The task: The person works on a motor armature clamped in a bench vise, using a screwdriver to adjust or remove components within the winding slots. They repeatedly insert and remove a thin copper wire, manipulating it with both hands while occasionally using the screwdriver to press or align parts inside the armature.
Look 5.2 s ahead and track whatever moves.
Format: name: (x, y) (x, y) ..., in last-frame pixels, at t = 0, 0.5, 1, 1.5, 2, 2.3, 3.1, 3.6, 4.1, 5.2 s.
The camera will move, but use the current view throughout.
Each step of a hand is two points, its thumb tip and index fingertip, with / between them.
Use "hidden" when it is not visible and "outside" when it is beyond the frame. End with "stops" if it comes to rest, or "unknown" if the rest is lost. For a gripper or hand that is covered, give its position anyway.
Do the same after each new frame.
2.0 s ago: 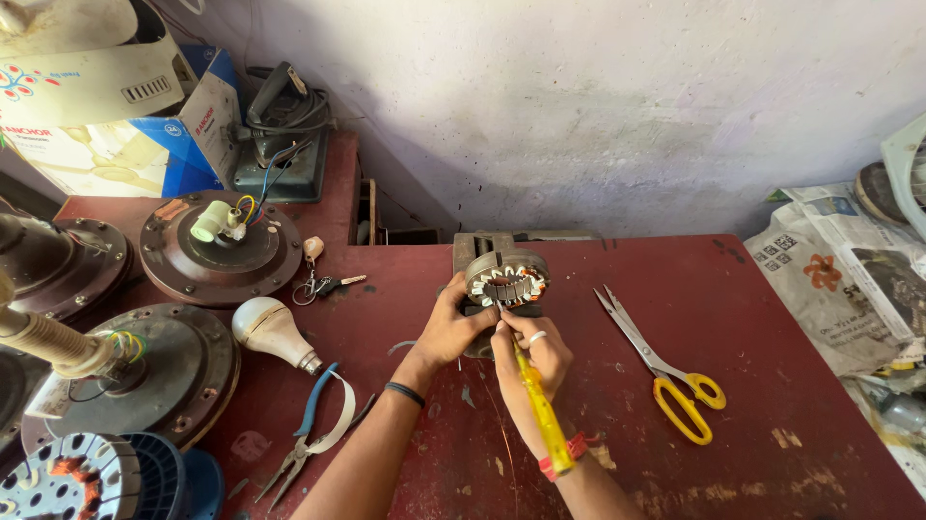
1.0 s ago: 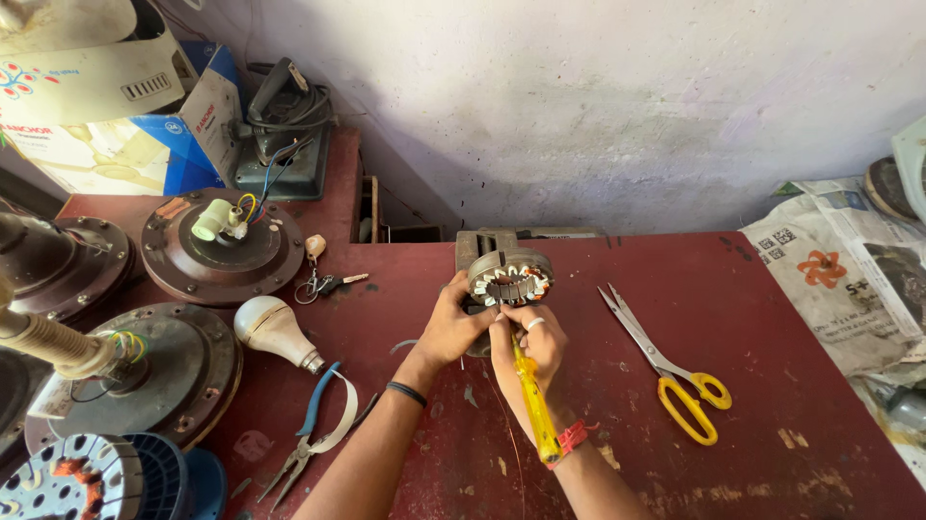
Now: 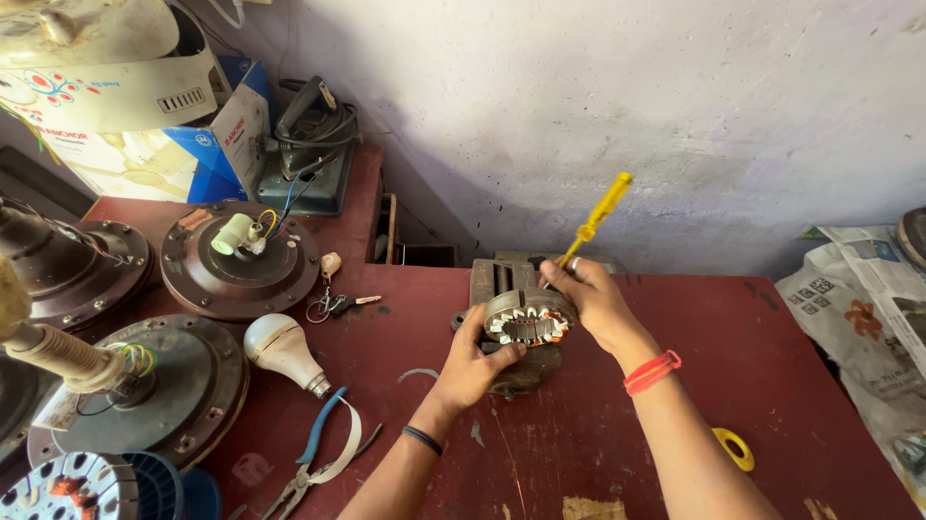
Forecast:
yellow-handled screwdriver: (584, 234) (566, 229) (559, 230) (562, 258) (594, 262) (700, 368) (628, 389) (702, 390) (612, 408) hidden
left hand: (524, 349)/(516, 309) (525, 349)/(516, 308) (524, 349)/(517, 309) (524, 350)/(518, 323) (524, 352)/(518, 325) (525, 351)/(519, 323) (523, 350)/(519, 321) (522, 351)/(514, 322) (529, 389)/(480, 319) (508, 468)/(519, 492)
right hand: (547, 266)/(545, 287) (532, 271)/(534, 286) (527, 275)/(532, 287) (532, 283)/(536, 293) (557, 281)/(555, 292) (622, 336)/(614, 336) (562, 358)/(560, 350) (628, 364)/(617, 367) (602, 444)/(621, 439) (517, 386)/(513, 362)

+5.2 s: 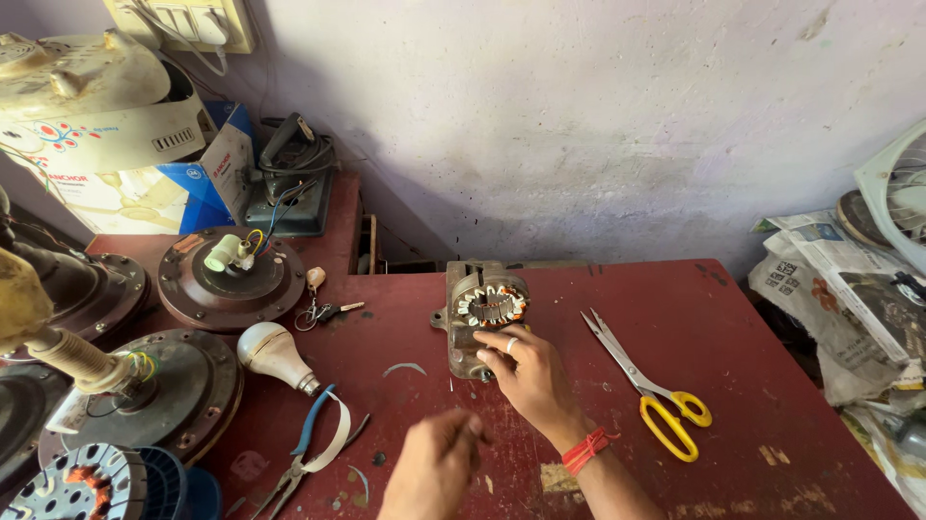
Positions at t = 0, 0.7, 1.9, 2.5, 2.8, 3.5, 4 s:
thin copper wire: hidden (492, 322) (488, 325) (474, 420) (474, 428) (491, 335) (484, 341)
left hand: (476, 420)/(488, 442) (484, 331)/(498, 356) (478, 327)/(494, 355) (490, 330)/(497, 348) (494, 331)/(495, 350) (490, 335)/(498, 362) (482, 344)/(488, 378)
right hand: (482, 352)/(477, 332) (508, 336)/(502, 336) (497, 334)/(505, 318) (502, 328)/(500, 285) (508, 327)/(494, 299) (502, 327)/(499, 305) (495, 332)/(490, 308)

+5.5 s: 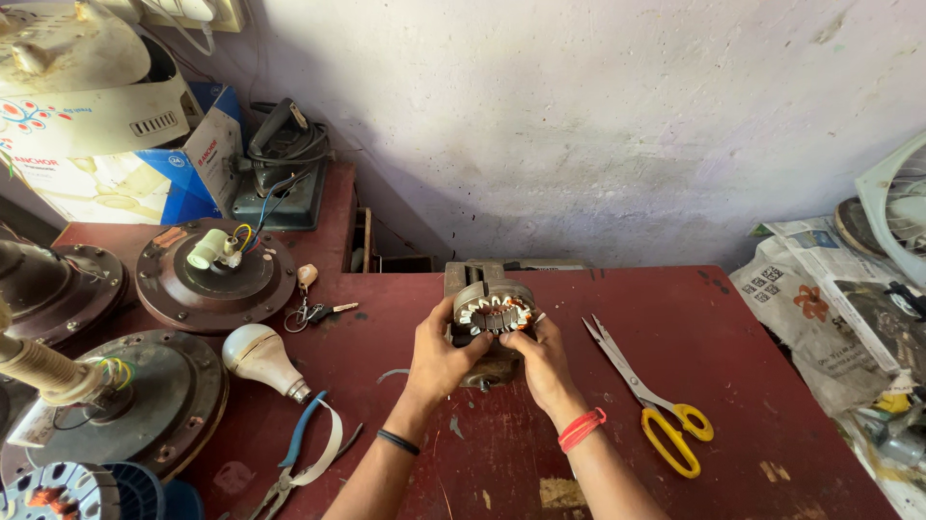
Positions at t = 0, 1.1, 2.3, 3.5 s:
left hand: (490, 335)/(472, 294) (494, 338)/(481, 311) (489, 334)/(486, 311) (491, 334)/(489, 308)

